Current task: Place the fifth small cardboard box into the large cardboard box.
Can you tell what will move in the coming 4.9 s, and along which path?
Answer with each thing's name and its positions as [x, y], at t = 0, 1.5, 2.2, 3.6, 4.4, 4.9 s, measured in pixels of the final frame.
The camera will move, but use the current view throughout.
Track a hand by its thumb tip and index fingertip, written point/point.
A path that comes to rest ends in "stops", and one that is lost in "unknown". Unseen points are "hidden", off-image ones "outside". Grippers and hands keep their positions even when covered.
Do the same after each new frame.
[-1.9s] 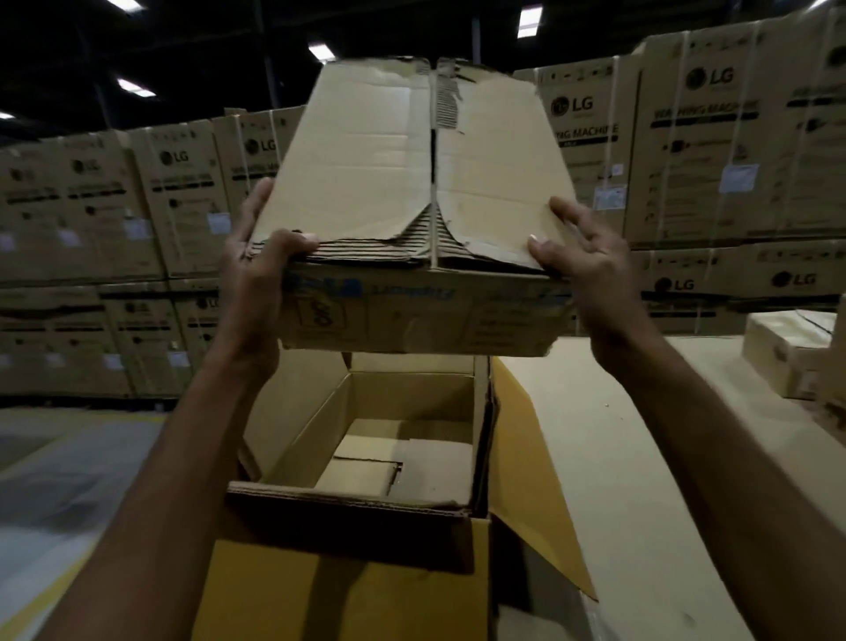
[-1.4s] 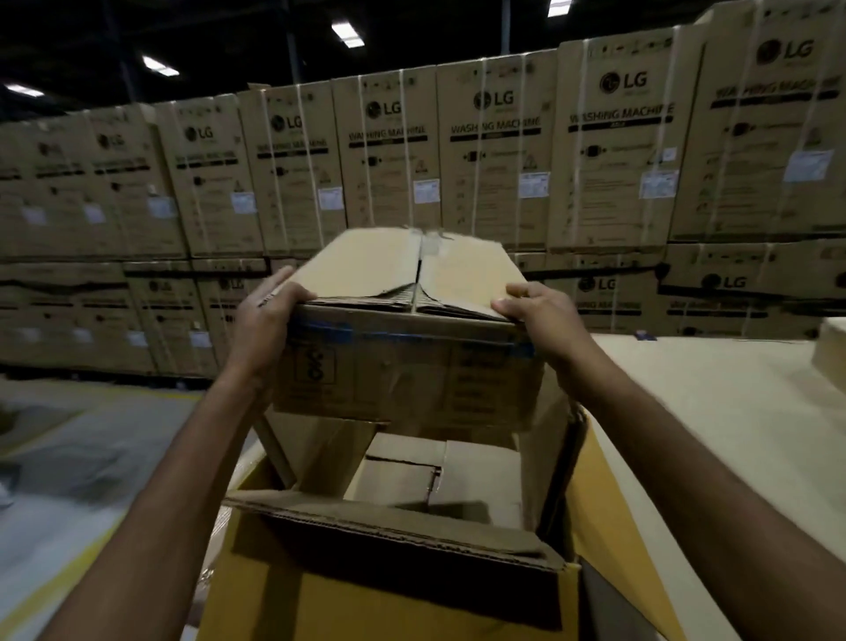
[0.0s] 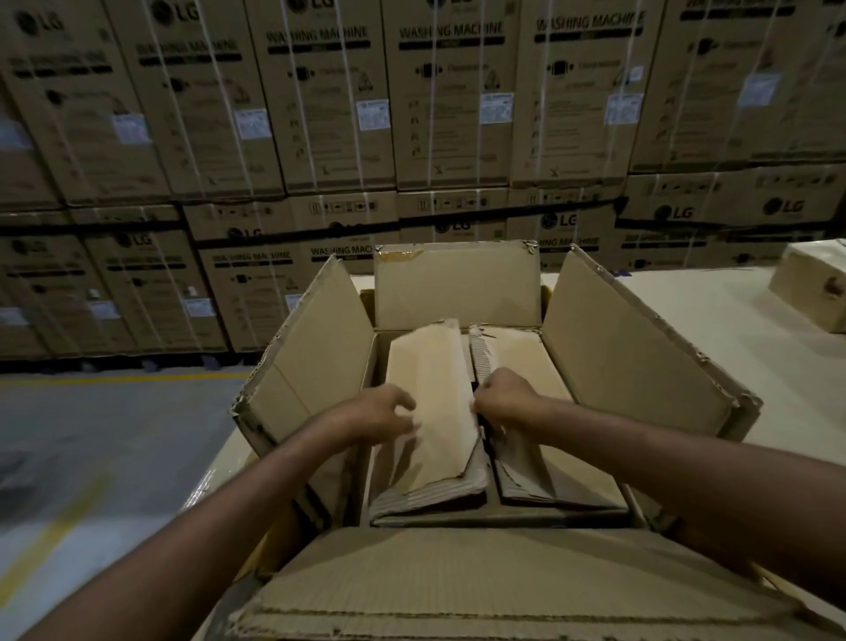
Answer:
torn brown cardboard box: [482, 436] [472, 424] [478, 434] [465, 411] [465, 418] [467, 434]
left hand: [420, 412]/[418, 395] [566, 466]/[596, 430] [463, 421]/[444, 435] [392, 329]/[402, 293] [390, 369]/[394, 340] [380, 424]/[375, 382]
right hand: [475, 398]/[472, 405] [590, 385]/[576, 378] [559, 436]/[559, 445] [514, 333]/[503, 291] [536, 356]/[531, 325] [588, 378]/[591, 350]

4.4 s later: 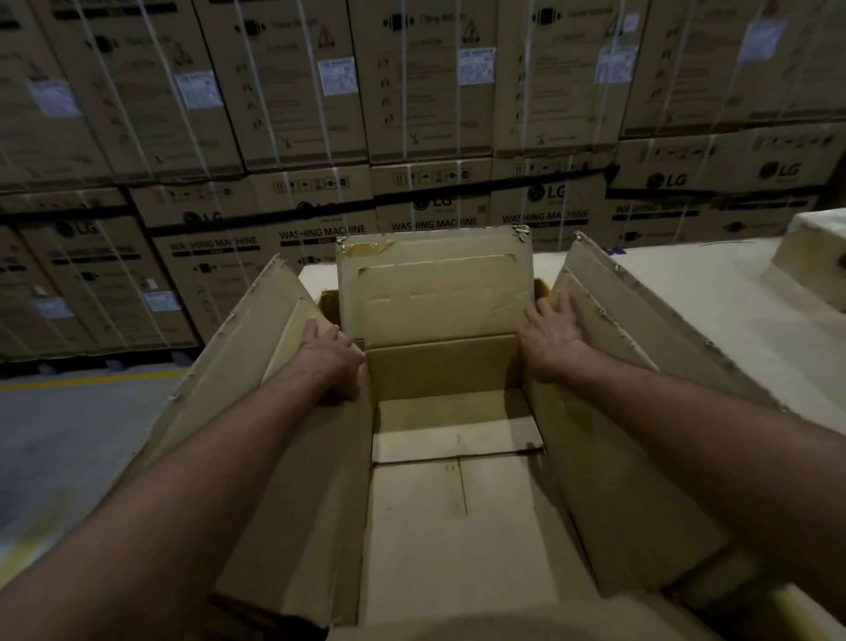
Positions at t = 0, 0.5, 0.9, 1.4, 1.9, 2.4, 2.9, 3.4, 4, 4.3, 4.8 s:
torn brown cardboard box: [449, 449] [451, 485] [478, 495] [564, 605] [521, 563] [513, 547] [509, 542] [528, 612] [504, 535] [499, 521] [503, 544]
left hand: [357, 395]/[362, 355] [341, 480]/[337, 418] [353, 528]/[338, 459] outside [328, 586]/[291, 549] [234, 543]/[240, 528] [238, 557]/[230, 526] [413, 621]/[389, 581] [255, 541]/[246, 515] [240, 507]/[242, 477] [269, 549]/[252, 511]
right hand: [533, 370]/[526, 331] [602, 412]/[604, 372] [637, 476]/[625, 439] [770, 592]/[754, 544] [750, 526]/[742, 518] [742, 513]/[739, 526] [717, 547]/[704, 502] [772, 601]/[754, 561] [689, 502]/[672, 430] [689, 485]/[685, 400] [699, 533]/[687, 492]

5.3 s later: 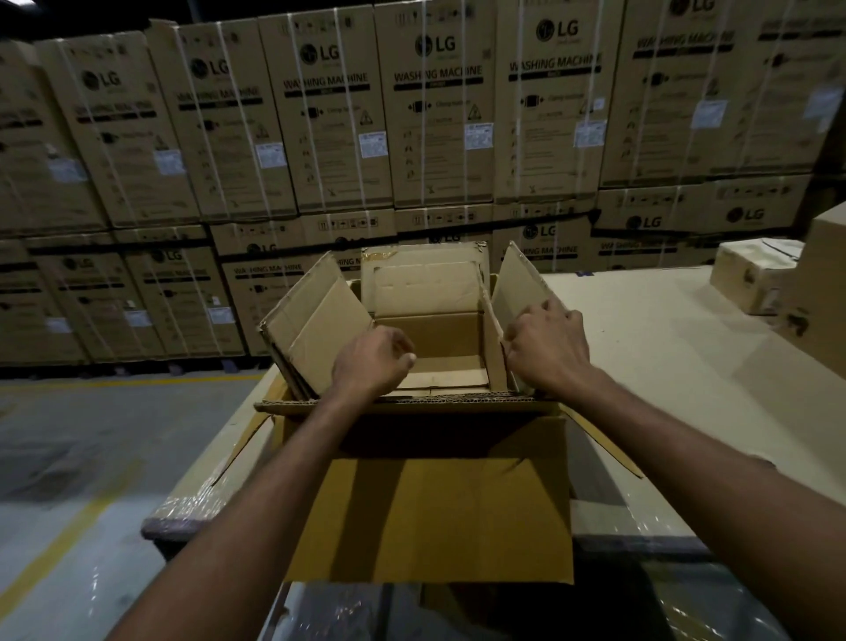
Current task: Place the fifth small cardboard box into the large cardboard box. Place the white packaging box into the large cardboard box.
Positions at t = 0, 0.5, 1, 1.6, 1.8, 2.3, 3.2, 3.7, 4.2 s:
torn brown cardboard box: [426, 346] [404, 339] [395, 344] [411, 346] [411, 345] [416, 359] [425, 345] [415, 329] [415, 329]
left hand: [415, 350]/[412, 344] [474, 360]/[469, 365] [496, 320]/[490, 322] [490, 374]/[484, 364] [451, 365]/[444, 357] [318, 343]/[320, 340] [418, 346]/[413, 332] [515, 384]/[513, 363] [839, 509]/[830, 468]
right hand: [507, 346]/[512, 333] [514, 375]/[513, 353] [482, 348]/[479, 351] [542, 338]/[538, 334] [517, 331]/[517, 336] [520, 331]/[520, 325] [503, 344]/[500, 332] [565, 385]/[562, 374] outside

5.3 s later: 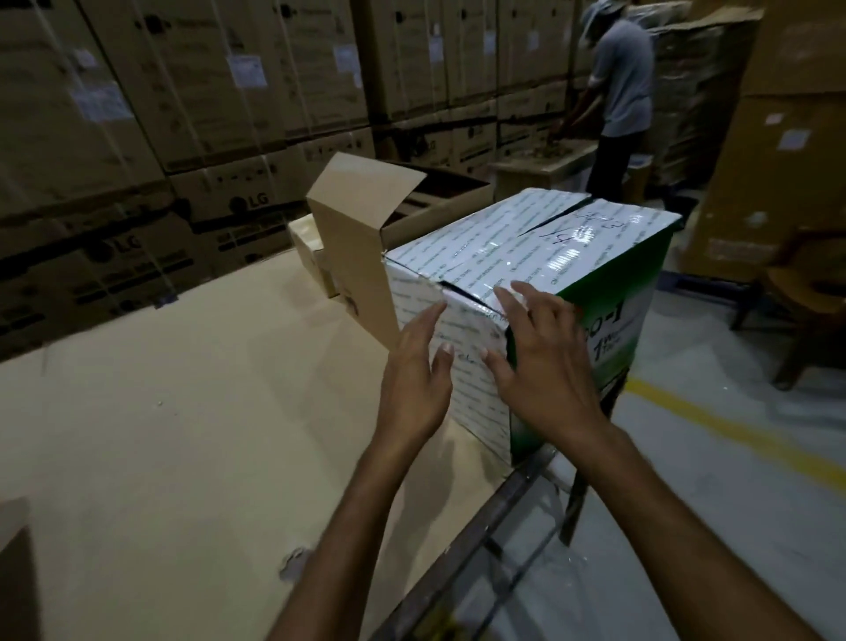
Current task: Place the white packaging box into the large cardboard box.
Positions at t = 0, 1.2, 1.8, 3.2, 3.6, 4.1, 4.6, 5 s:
white and green packaging box: [529, 304] [581, 305] [413, 527] hidden hidden outside outside outside
left hand: [449, 336]/[447, 299] [480, 371]/[445, 316] outside unknown
right hand: [489, 353]/[502, 297] [656, 471]/[672, 428] outside/[672, 631] unknown

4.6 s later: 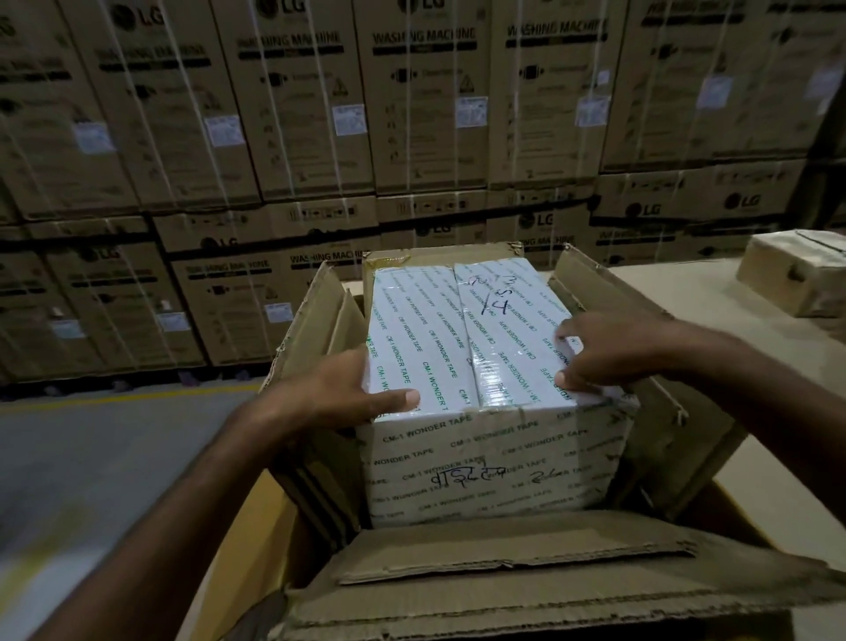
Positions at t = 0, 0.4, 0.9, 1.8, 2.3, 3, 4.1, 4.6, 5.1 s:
white and green packaging box: [482, 397] [489, 395] [468, 403] [455, 408] [492, 392] [489, 397] [469, 414] [468, 397] [474, 379]
left hand: [424, 400]/[414, 358] [424, 352]/[401, 324] [397, 334]/[392, 330] [351, 327]/[351, 311] [621, 309]/[627, 282] [468, 379]/[448, 399] [442, 446]/[442, 442] [418, 416]/[417, 365] [424, 288]/[425, 232]
right hand: [554, 374]/[551, 344] [468, 351]/[478, 359] [440, 295]/[454, 299] [429, 366]/[418, 329] [640, 246]/[612, 213] [505, 380]/[522, 392] [572, 428]/[549, 438] [517, 385]/[484, 341] [510, 273]/[492, 222]

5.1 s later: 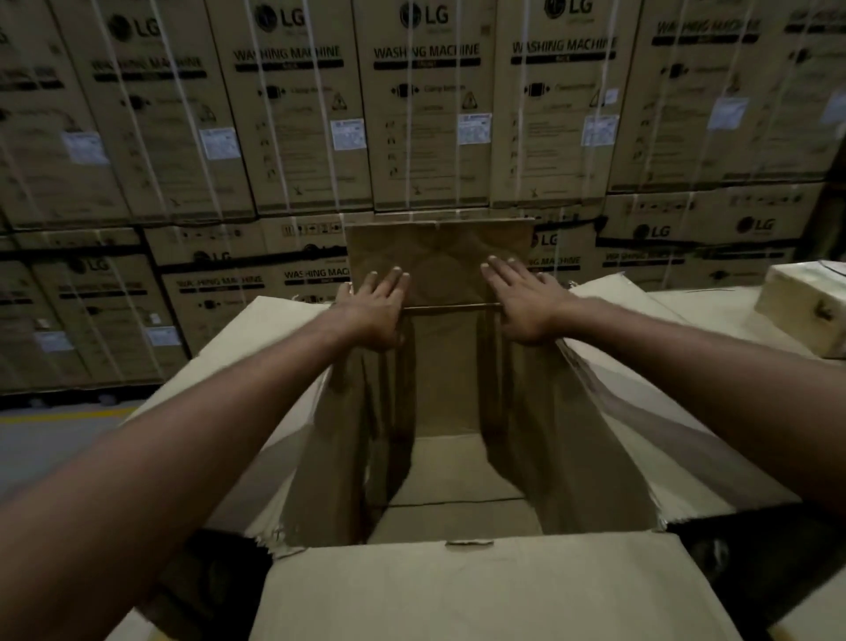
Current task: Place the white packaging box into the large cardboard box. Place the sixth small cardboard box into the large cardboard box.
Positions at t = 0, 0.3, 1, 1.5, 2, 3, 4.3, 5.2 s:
white and green packaging box: [456, 456] [452, 445] [445, 473] [435, 534] [491, 531] hidden hidden hidden
left hand: [403, 334]/[407, 269] [373, 322]/[390, 292] [343, 384]/[348, 328] [353, 499]/[354, 433] [331, 480]/[334, 459] unknown
right hand: [505, 321]/[484, 259] [517, 325]/[486, 288] [544, 383]/[534, 320] [535, 464]/[547, 440] [574, 482]/[572, 482] unknown

